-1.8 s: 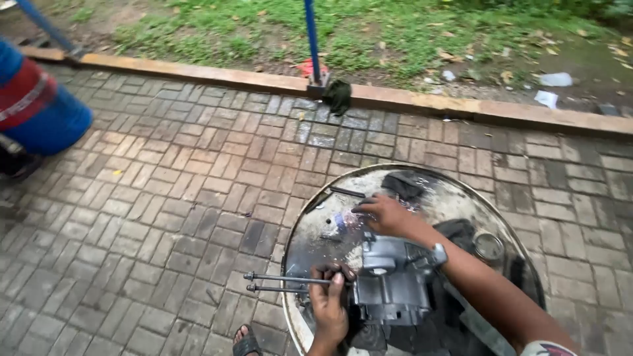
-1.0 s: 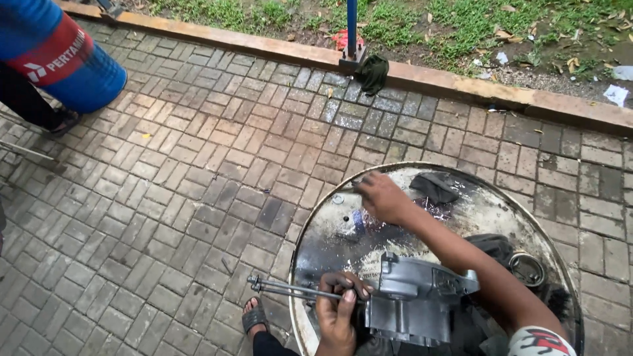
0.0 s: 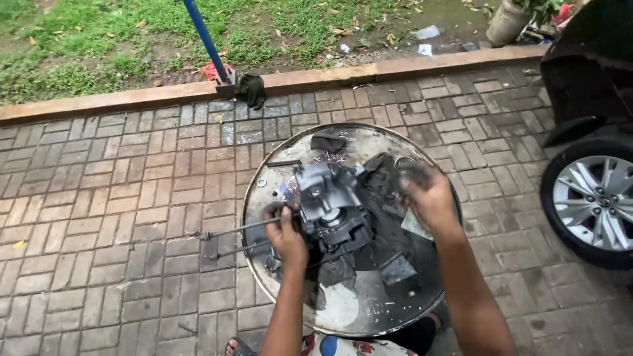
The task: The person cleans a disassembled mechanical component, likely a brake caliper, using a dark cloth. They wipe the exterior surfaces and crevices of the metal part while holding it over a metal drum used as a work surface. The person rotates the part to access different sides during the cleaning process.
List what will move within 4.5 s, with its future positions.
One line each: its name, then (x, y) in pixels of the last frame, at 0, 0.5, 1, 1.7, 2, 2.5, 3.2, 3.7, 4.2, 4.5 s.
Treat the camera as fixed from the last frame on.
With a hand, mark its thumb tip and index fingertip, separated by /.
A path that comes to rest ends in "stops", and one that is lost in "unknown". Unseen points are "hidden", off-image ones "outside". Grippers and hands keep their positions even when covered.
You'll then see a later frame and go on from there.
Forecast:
small dark folded abrasive cloth: (413, 176) (386, 243) (364, 258) (358, 254) stops
left hand: (285, 209)/(282, 207) (276, 196)/(274, 195) (279, 194)/(275, 193) (281, 200)/(277, 198) stops
right hand: (396, 183)/(399, 166) (380, 251)/(384, 249) (358, 267)/(359, 260) (362, 267)/(358, 256) (355, 261)/(349, 254) stops

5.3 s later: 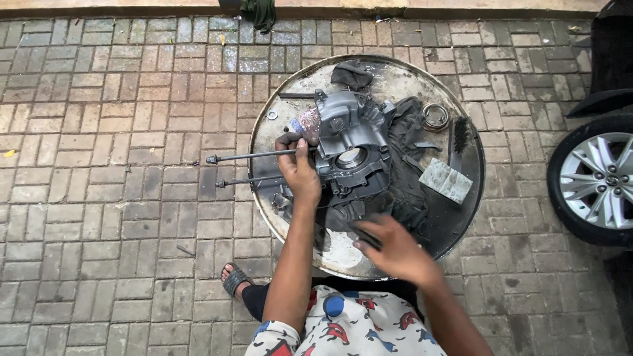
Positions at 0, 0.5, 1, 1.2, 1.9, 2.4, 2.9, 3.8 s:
grey metal engine casing with long studs: (349, 148) (354, 153) (358, 156) (360, 156) stops
small dark folded abrasive cloth: (366, 234) (462, 152) (463, 146) (449, 145) hidden hidden hidden (443, 164)
black wire brush: (459, 139) (459, 135) (459, 123) (426, 132) (412, 141) (447, 141) (452, 145) (429, 134)
left hand: (300, 142)/(296, 140) (311, 153)/(308, 150) (311, 155)/(309, 154) (315, 153)/(310, 150) (322, 159)/(334, 148) stops
right hand: (359, 247)/(355, 229) (448, 151)/(462, 151) (442, 146)/(460, 130) (431, 154)/(445, 133) (437, 152)/(407, 132) (462, 158)/(443, 131) (462, 168)/(468, 138) (425, 160)/(428, 151)

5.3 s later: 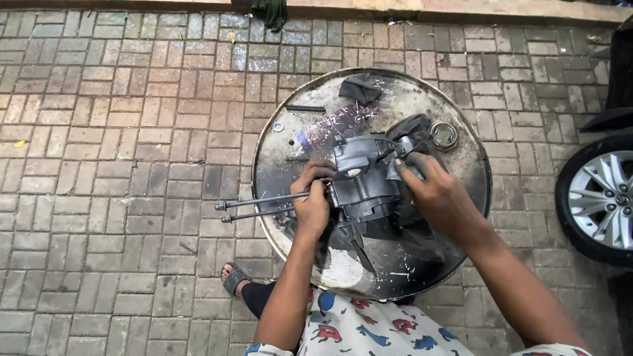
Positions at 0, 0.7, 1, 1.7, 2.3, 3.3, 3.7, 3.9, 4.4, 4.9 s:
right hand: (408, 180)/(404, 171) (407, 165)/(397, 166) (405, 165)/(393, 168) (410, 166)/(394, 166) (412, 173)/(399, 163) (398, 171)/(395, 168) (402, 170)/(403, 161) (401, 172)/(403, 166) (409, 172)/(399, 165) (416, 174)/(397, 164)

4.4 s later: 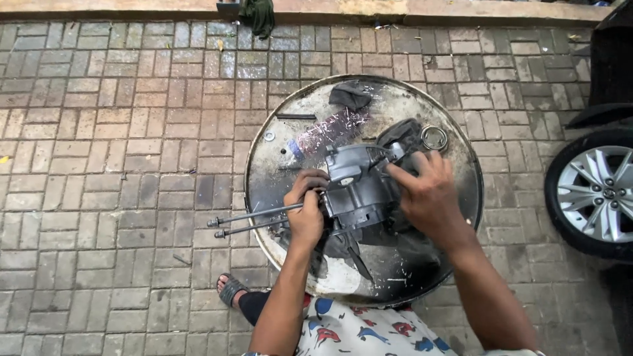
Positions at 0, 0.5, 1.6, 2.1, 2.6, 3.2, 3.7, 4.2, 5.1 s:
small dark folded abrasive cloth: (402, 170) (400, 168) (394, 168) (390, 173) (393, 176) (390, 172) (396, 182) (390, 172) (397, 183)
right hand: (401, 179)/(390, 172) (408, 181)/(389, 171) (393, 170)/(377, 170) (396, 187)/(377, 184) (379, 184)/(375, 175) (372, 176)/(378, 164) (381, 181)/(379, 171) (383, 174)/(384, 164) (389, 194)/(382, 177)

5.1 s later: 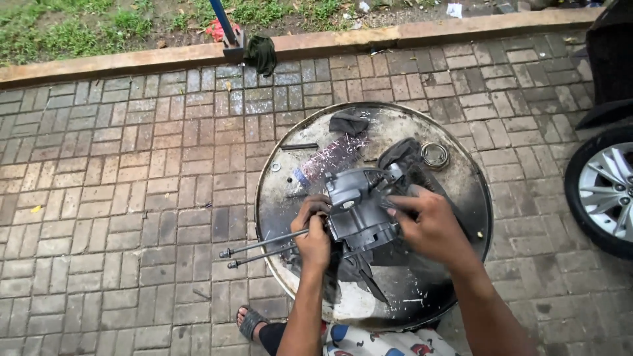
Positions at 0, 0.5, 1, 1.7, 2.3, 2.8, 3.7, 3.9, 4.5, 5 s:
small dark folded abrasive cloth: (398, 205) (388, 191) (391, 198) (404, 214) (388, 177) (381, 177) (381, 177) (383, 178) (377, 179) (386, 215)
right hand: (391, 216)/(383, 200) (389, 215)/(382, 205) (386, 203)/(382, 193) (391, 222)/(378, 215) (373, 183)/(371, 171) (370, 180)/(367, 171) (362, 185)/(366, 178) (370, 185)/(364, 182) (363, 186)/(365, 178) (371, 221)/(372, 210)

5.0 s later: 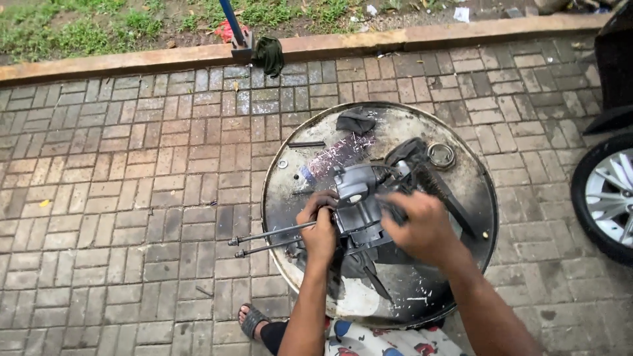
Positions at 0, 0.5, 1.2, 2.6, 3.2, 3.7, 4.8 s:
grey metal engine casing with long studs: (362, 208) (365, 207) (376, 204) (364, 210) (366, 209) (363, 208) (366, 214)
small dark folded abrasive cloth: (393, 211) (410, 204) (405, 217) (411, 199) (415, 194) (409, 192) (406, 181)
left hand: (330, 208)/(337, 207) (332, 231)/(323, 218) (370, 159)/(366, 169) (366, 172)/(364, 174) stops
right hand: (378, 216)/(379, 205) (399, 217)/(399, 193) (398, 224)/(394, 210) (418, 202)/(401, 189) (414, 188)/(400, 184) (406, 185)/(393, 181) (394, 186)/(395, 172)

